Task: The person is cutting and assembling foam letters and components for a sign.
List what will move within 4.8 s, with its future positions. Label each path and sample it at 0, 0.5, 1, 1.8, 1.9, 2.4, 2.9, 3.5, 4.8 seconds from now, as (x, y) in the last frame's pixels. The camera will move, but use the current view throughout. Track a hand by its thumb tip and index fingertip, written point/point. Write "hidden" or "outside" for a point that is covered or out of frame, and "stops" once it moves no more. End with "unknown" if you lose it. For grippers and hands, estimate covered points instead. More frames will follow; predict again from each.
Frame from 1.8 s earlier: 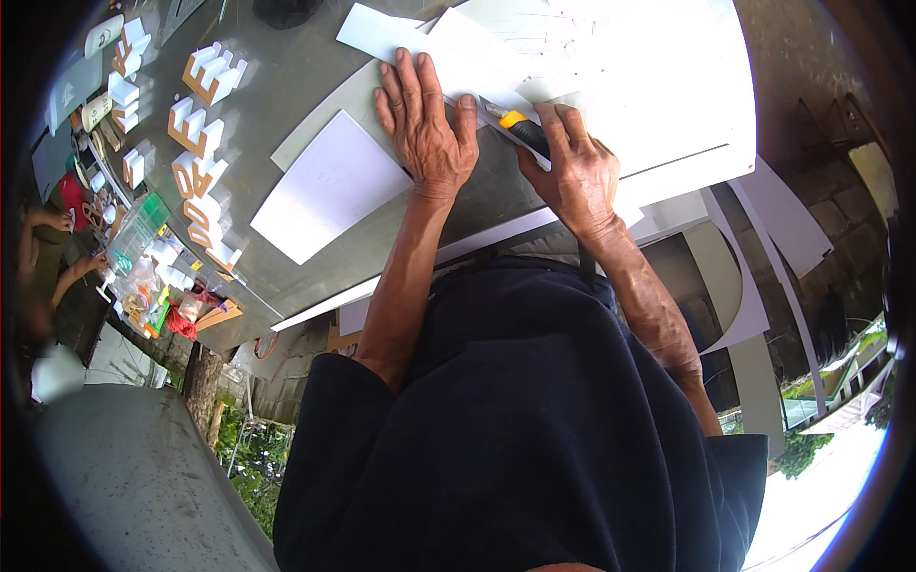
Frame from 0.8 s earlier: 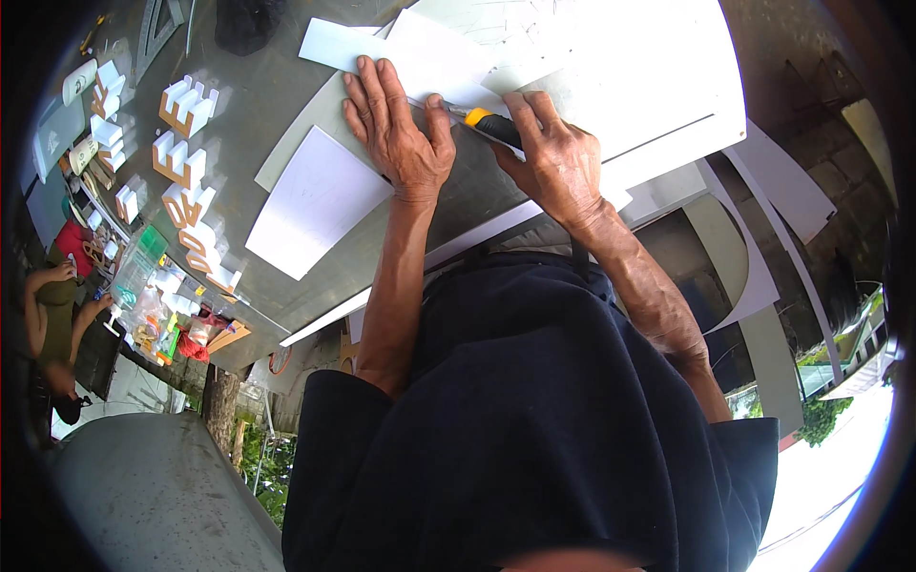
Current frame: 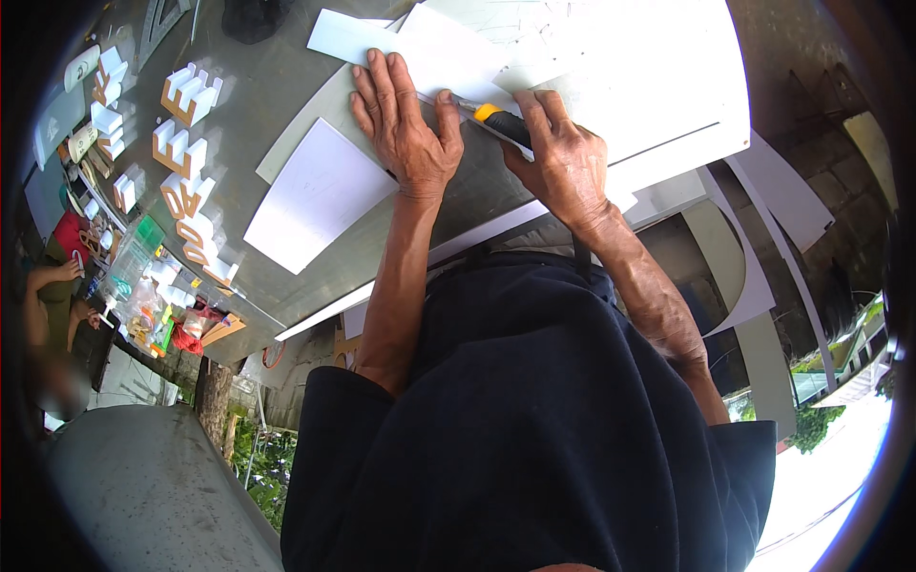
yellow and black utility knife: (498, 120) (499, 120) (500, 119) (500, 117) (501, 118) (490, 49) (448, 41) (440, 41) (514, 88)
long white straightedge strip: (472, 103) (469, 100) (469, 97) (472, 98) (472, 97) (476, 100) (488, 108) (501, 111) (501, 111)
right hand: (512, 150)/(522, 99) (513, 148)/(523, 98) (514, 149)/(523, 97) (513, 148)/(523, 97) (512, 147)/(523, 97) (501, 86)/(514, 60) (466, 66)/(482, 46) (460, 66)/(485, 57) (542, 124)/(556, 120)

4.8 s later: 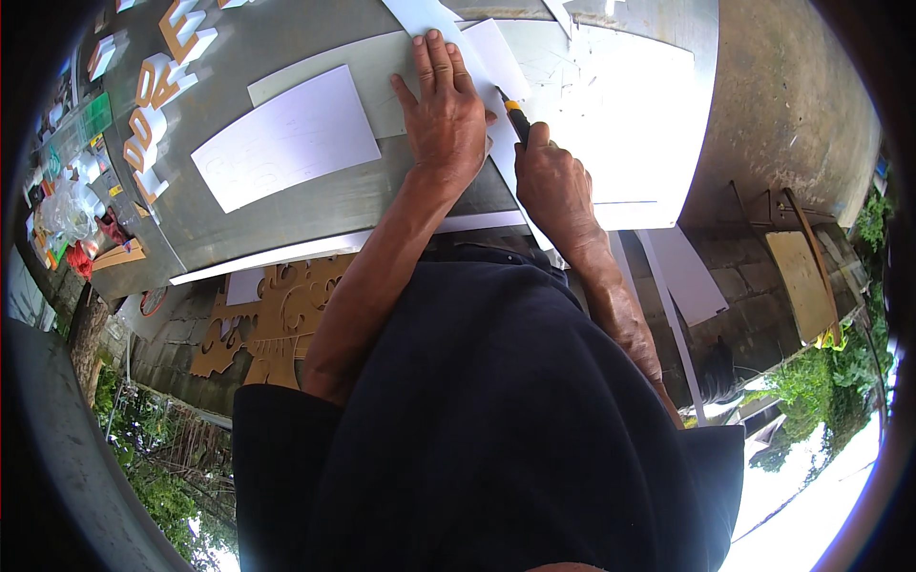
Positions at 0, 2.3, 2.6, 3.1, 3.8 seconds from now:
yellow and black utility knife: (517, 117) (542, 145) (528, 63) (518, 52) (483, 51)
right hand: (525, 154)/(538, 155) (545, 172)/(562, 170) (513, 96)/(550, 87) (514, 79)/(536, 74) (487, 82)/(508, 82)

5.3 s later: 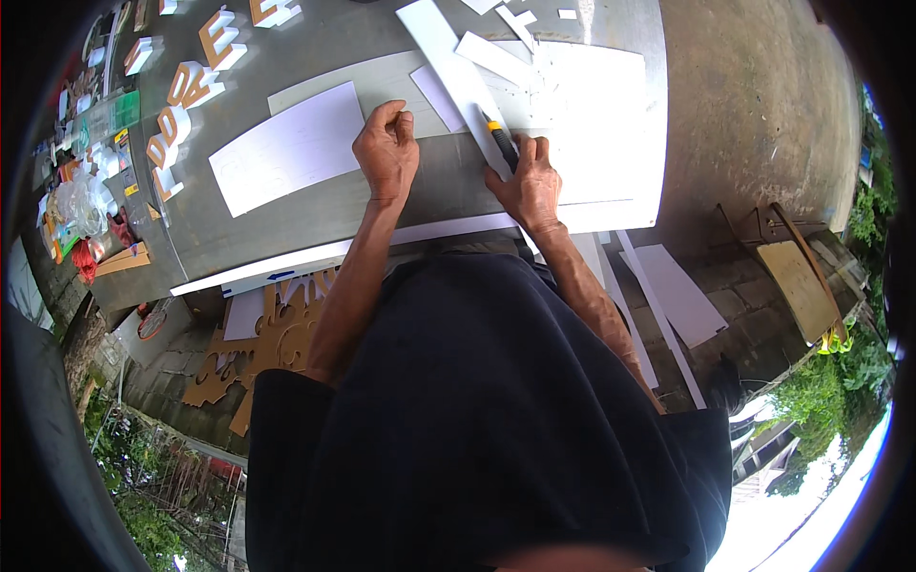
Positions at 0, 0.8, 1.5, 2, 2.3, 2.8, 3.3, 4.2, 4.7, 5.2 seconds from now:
yellow and black utility knife: (501, 140) (556, 107) (544, 119) (574, 108) (575, 94) (574, 76) (570, 61) outside outside outside
long white straightedge strip: (484, 114) (537, 100) (524, 104) (550, 93) (546, 68) (534, 56) (522, 34) outside outside outside
small white foam rectangle: (439, 97) (455, 105) (407, 107) (392, 98) (403, 100) (436, 105) (429, 88) (439, 81) stops
narrow white foam offcut: (495, 60) (546, 34) stops
left hand: (410, 114)/(403, 104) (436, 114)/(450, 76) (415, 102)/(416, 105) (402, 104)/(407, 93) (407, 107)/(408, 100) (429, 112)/(412, 92) (422, 102)/(404, 80) (458, 106)/(422, 73) stops
right hand: (490, 172)/(519, 141) (530, 141)/(568, 112) (516, 154)/(556, 124) (547, 142)/(585, 114) (554, 130)/(586, 95) (566, 118)/(584, 74) (559, 103)/(578, 61) outside outside (575, 14)/outside

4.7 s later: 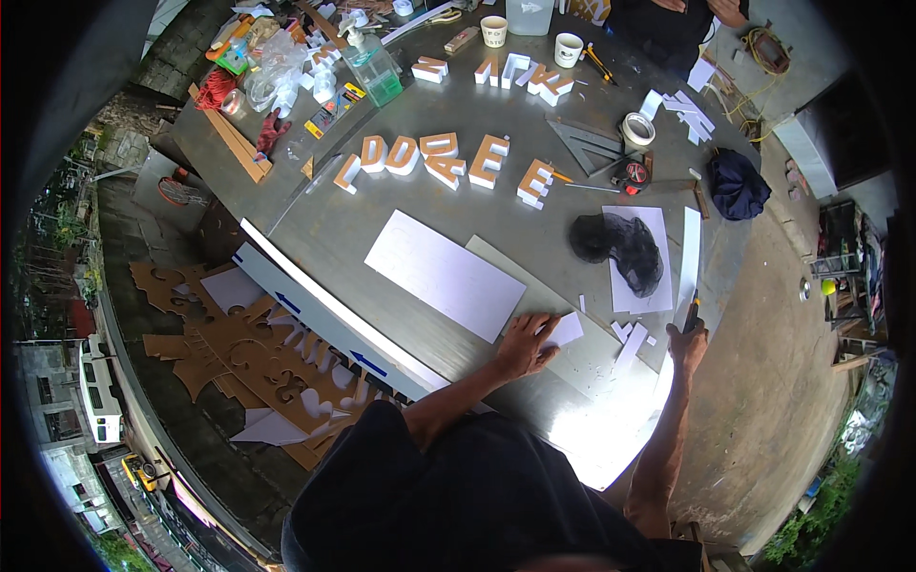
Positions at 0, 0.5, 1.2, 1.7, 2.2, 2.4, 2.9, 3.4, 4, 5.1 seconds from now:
yellow and black utility knife: (693, 313) (670, 322) stops
long white straightedge strip: (684, 307) (666, 304) (668, 308) (670, 314) (667, 308) stops
right hand: (671, 328)/(694, 320) (652, 334)/(672, 329) stops

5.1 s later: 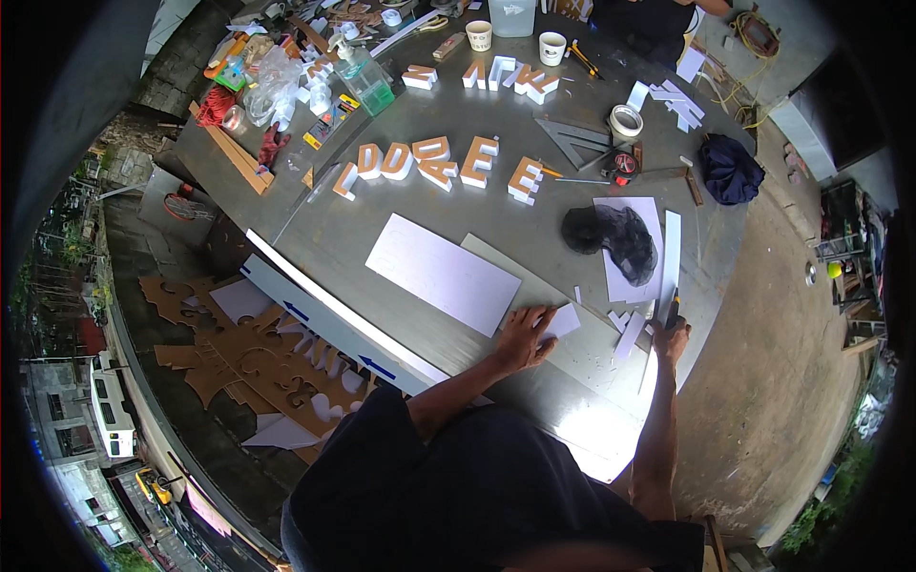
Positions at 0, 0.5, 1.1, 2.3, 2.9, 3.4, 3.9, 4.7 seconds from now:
yellow and black utility knife: (673, 312) (698, 259) (691, 260) (631, 364) (620, 362) (623, 366) stops
long white straightedge strip: (667, 293) (689, 244) (683, 247) (670, 288) stops
right hand: (655, 322)/(675, 317) (679, 273)/(702, 265) (677, 275)/(695, 264) (624, 376)/(644, 365) (608, 377)/(633, 366) (627, 370)/(643, 357) (684, 173)/(690, 165) (676, 118)/(685, 124)

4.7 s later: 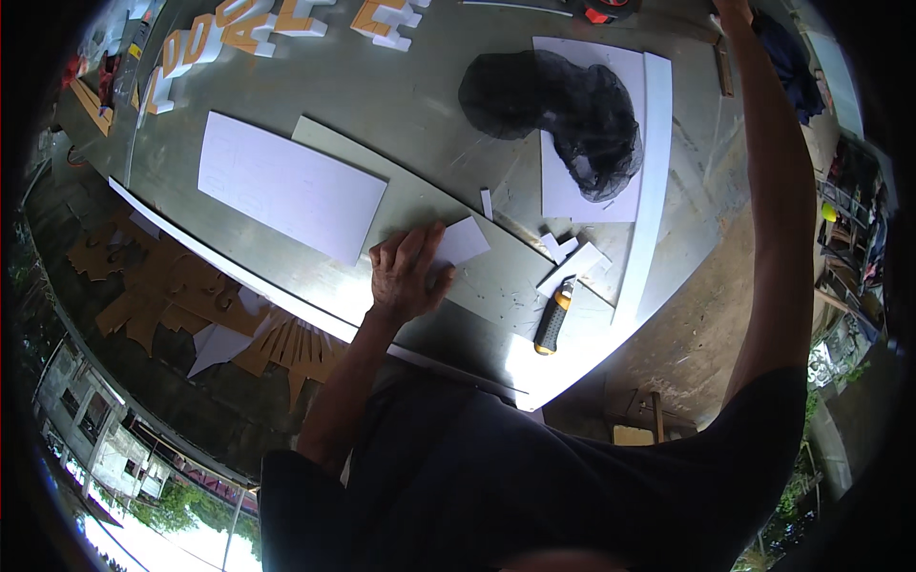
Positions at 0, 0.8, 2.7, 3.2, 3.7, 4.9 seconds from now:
left hand: (450, 269)/(440, 227) (453, 262)/(446, 221) (458, 255)/(451, 218) (468, 263)/(459, 221) stops
right hand: outside (707, 9)/(714, 7) (463, 286)/(487, 272) (467, 289)/(488, 276) (462, 291)/(486, 278) (491, 312)/(518, 300)

